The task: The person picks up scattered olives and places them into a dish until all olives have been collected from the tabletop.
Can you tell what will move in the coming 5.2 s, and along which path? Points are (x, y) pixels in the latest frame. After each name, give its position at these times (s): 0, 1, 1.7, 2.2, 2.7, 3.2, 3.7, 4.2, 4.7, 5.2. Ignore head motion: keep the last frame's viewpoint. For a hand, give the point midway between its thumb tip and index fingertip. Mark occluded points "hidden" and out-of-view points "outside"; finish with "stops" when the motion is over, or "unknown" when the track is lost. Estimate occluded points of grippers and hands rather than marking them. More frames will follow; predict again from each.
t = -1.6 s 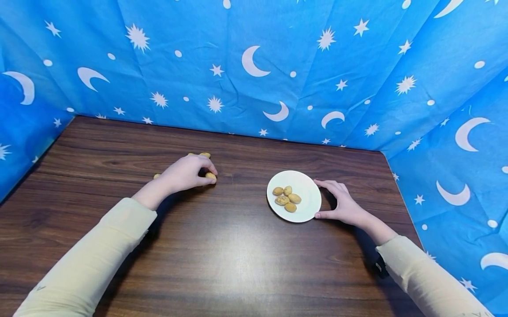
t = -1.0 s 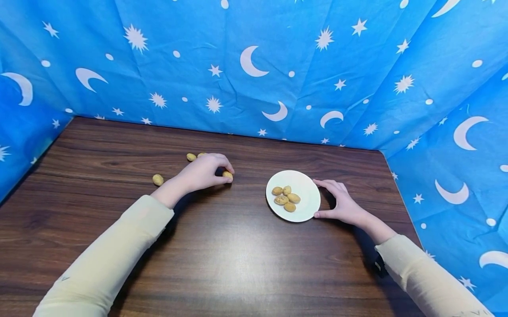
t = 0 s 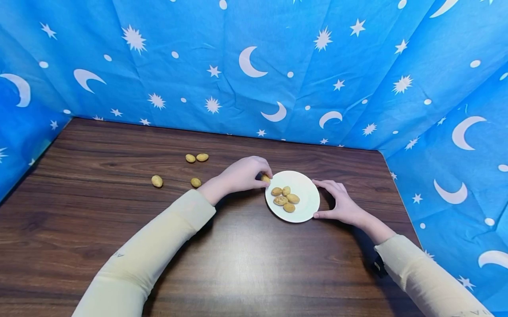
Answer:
yellow-green olive: (266, 180) (281, 183) stops
left hand: (260, 181) (274, 185) (273, 183) (254, 173) (226, 166) (203, 164) (187, 172) (187, 180) (188, 182) (195, 178)

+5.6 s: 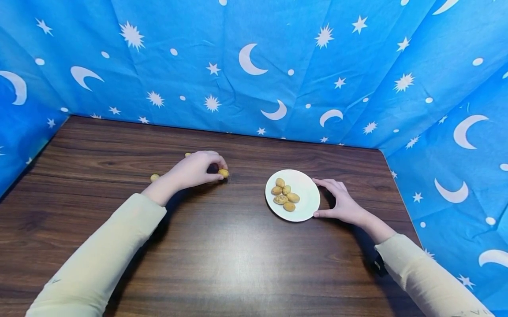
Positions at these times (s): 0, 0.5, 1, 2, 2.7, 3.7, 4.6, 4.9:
yellow-green olive: (223, 173) (250, 174) (273, 176) (295, 187) stops
left hand: (215, 173) (242, 174) (263, 176) (284, 188) (284, 189) (240, 166) (205, 157) (200, 157)

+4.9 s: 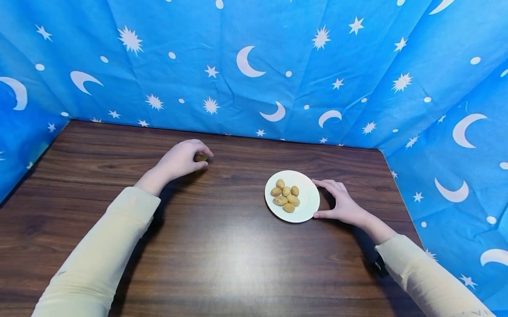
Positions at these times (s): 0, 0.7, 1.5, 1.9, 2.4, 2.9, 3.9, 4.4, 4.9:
yellow-green olive: (201, 158) (201, 157) (204, 159) (217, 160) (230, 163) (245, 163) (279, 173) (288, 178) (289, 182)
left hand: (200, 159) (195, 157) (198, 159) (210, 159) (224, 162) (238, 164) (272, 174) (281, 178) (281, 181)

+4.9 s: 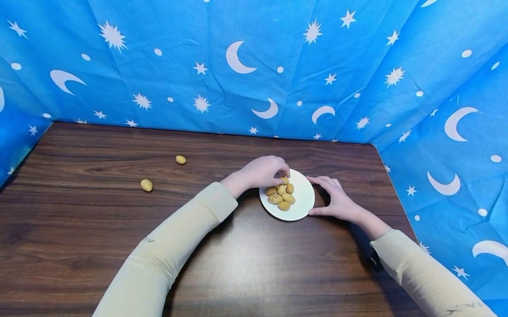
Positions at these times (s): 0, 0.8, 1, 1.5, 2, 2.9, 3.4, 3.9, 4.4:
yellow-green olive: (181, 159) (181, 159) (181, 159) hidden hidden (181, 159) (181, 160) (190, 160) (206, 160)
left hand: (275, 179) (249, 166) (237, 163) (211, 158) (192, 155) (176, 159) (174, 160) (183, 160) (198, 160)

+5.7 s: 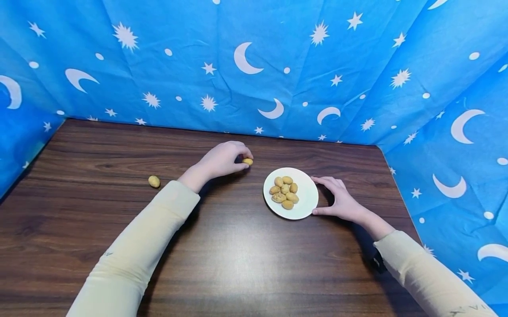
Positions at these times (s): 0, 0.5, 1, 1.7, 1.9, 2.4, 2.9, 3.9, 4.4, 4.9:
yellow-green olive: (248, 162) (265, 167) (285, 175) (301, 188) (301, 188) (302, 191) stops
left hand: (240, 163) (257, 168) (276, 177) (291, 190) (291, 192) (291, 192) (292, 193) (274, 182) (246, 170) (214, 166)

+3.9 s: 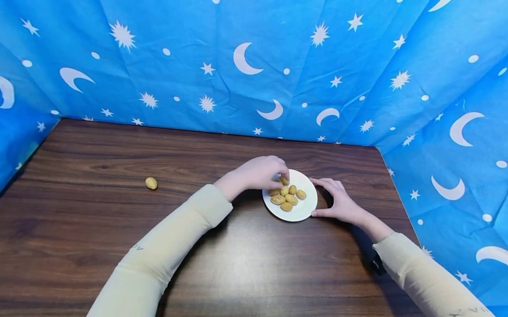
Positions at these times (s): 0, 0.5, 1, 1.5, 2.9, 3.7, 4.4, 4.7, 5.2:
yellow-green olive: (152, 183) (152, 183) (152, 183) (152, 183) (152, 183) (161, 180) (201, 172) (219, 172) (252, 171)
left hand: (273, 183) (245, 172) (212, 167) (183, 167) (145, 180) (155, 178) (194, 170) (211, 171) (243, 171)

